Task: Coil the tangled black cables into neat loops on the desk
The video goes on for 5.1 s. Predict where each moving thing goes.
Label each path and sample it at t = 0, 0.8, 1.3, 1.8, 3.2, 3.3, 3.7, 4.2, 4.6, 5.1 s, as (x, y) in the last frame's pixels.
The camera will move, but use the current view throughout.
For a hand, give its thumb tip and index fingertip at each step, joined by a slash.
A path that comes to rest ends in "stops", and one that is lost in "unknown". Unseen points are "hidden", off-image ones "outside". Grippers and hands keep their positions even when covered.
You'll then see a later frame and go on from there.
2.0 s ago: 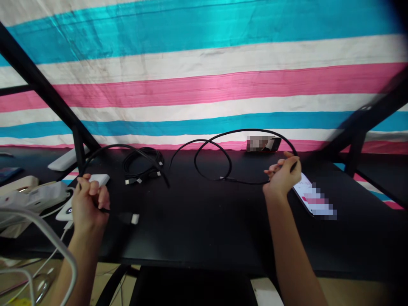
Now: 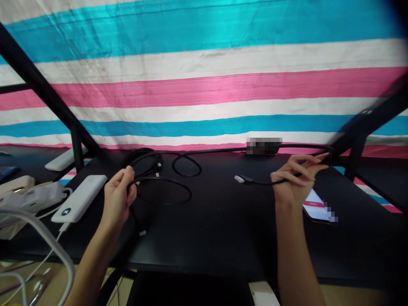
black cable: (201, 166) (197, 172) (197, 177) (208, 184) (200, 162) (203, 163) (209, 159) (204, 161) (202, 161) (189, 188)
left hand: (134, 167)/(133, 181) (178, 176)/(175, 177) (185, 155)/(176, 151) (196, 175)/(198, 172) (178, 160)/(176, 159) (187, 163)/(185, 163) (204, 180)/(202, 185) (192, 176)/(186, 177) (195, 178)/(189, 181) (166, 163)/(174, 169)
right hand: (300, 170)/(312, 170) (235, 161)/(223, 158) (224, 181)/(201, 166) (221, 180)/(212, 169) (214, 167)/(205, 180) (221, 165)/(211, 172) (229, 163)/(218, 168) (206, 176)/(201, 183) (212, 173)/(208, 170) (207, 188)/(204, 181)

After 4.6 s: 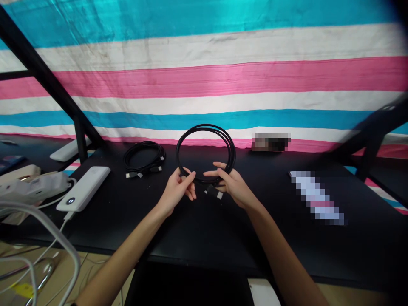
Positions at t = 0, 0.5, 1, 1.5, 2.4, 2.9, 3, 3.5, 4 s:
black cable: (206, 156) (192, 183) (200, 201) (203, 206) (191, 169) (208, 168) (208, 167) (204, 165) (206, 161)
left hand: (199, 172)/(192, 175) (169, 156)/(177, 163) (188, 172)/(191, 163) (196, 172)/(200, 172) (174, 162)/(170, 182) (193, 176)/(188, 165) (190, 176)/(190, 163) (197, 178)/(205, 178) (197, 170)/(195, 166)
right hand: (216, 168)/(212, 165) (210, 183)/(207, 176) (214, 170)/(215, 154) (214, 171)/(207, 169) (207, 180)/(205, 174) (217, 170)/(221, 162) (216, 170)/(219, 164) (226, 167)/(229, 157) (229, 166)/(228, 159)

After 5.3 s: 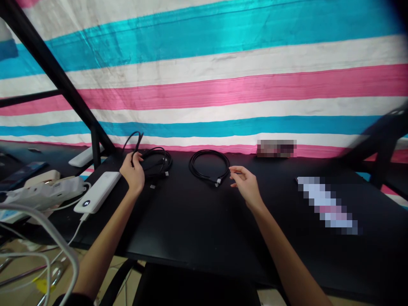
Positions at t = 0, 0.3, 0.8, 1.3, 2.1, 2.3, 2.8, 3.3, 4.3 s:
black cable: (142, 156) (144, 148) (201, 200) (190, 193) (202, 176) (201, 174) (190, 180) (210, 180) (217, 187)
left hand: (136, 154)/(142, 154) (135, 148)/(146, 148) (221, 220)/(229, 232) (175, 209)/(172, 227) (105, 183)/(111, 194) (90, 187)/(96, 196) (121, 200)/(128, 200) (229, 213)/(232, 219) (195, 181)/(192, 166)
right hand: (231, 173)/(229, 170) (220, 172)/(215, 172) (214, 178)/(205, 178) (226, 170)/(216, 167) (326, 156)/(302, 157) (341, 158)/(313, 161) (269, 158)/(250, 153) (236, 183)/(211, 169) (254, 201)/(232, 203)

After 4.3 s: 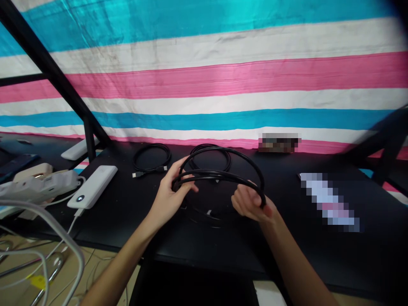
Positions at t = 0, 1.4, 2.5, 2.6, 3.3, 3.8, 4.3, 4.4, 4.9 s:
black cable: (219, 183) (211, 189) (209, 199) (210, 199) (198, 200) (211, 184) (213, 185) (213, 184) (213, 189)
left hand: (195, 177)/(193, 160) (187, 176)/(193, 177) (158, 188)/(169, 194) (157, 185)/(167, 192) (146, 184)/(159, 190) (170, 185)/(179, 191) (211, 192)/(199, 163) (208, 185)/(195, 157) (201, 175)/(202, 171)
right hand: (259, 199)/(234, 200) (238, 166)/(233, 177) (280, 153)/(260, 157) (277, 154)/(257, 158) (232, 175)/(213, 177) (230, 172)/(220, 168) (227, 184)/(213, 185) (235, 179)/(216, 188) (230, 185)/(222, 179)

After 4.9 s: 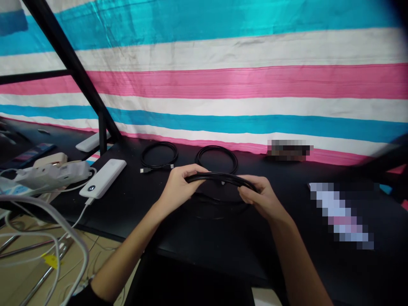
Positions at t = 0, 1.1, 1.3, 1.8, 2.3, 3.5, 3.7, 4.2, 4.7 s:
black cable: (220, 190) (217, 190) (216, 193) (216, 211) (215, 215) (212, 156) (216, 159) (219, 160) (220, 161)
left hand: (209, 176)/(211, 172) (193, 164)/(200, 168) (198, 167)/(196, 158) (204, 179)/(207, 169) (205, 183)/(205, 179) (204, 162)/(207, 169) (219, 163)/(216, 171) (219, 167)/(211, 183) (213, 168)/(217, 163)
right hand: (238, 188)/(229, 181) (244, 164)/(231, 163) (241, 166)/(231, 157) (222, 179)/(218, 169) (221, 181)/(217, 175) (222, 176)/(223, 170) (225, 175)/(229, 169) (228, 175)/(238, 164) (234, 175)/(242, 161)

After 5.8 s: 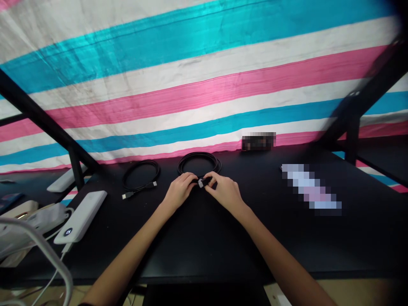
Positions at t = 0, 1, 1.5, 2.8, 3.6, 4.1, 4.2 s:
black cable: (142, 177) (141, 178) (150, 214) (172, 192) (195, 191) (177, 223) (179, 223)
left hand: (195, 183)/(199, 178) (159, 184)/(156, 178) (180, 213)/(181, 212) (113, 197)/(121, 204) (74, 219)/(81, 224) (105, 233)/(113, 231) (118, 227)/(122, 228)
right hand: (208, 186)/(205, 179) (211, 180)/(204, 176) (198, 184)/(192, 188) (239, 156)/(231, 162) (332, 152)/(309, 154) (233, 165)/(221, 173) (224, 171)/(211, 180)

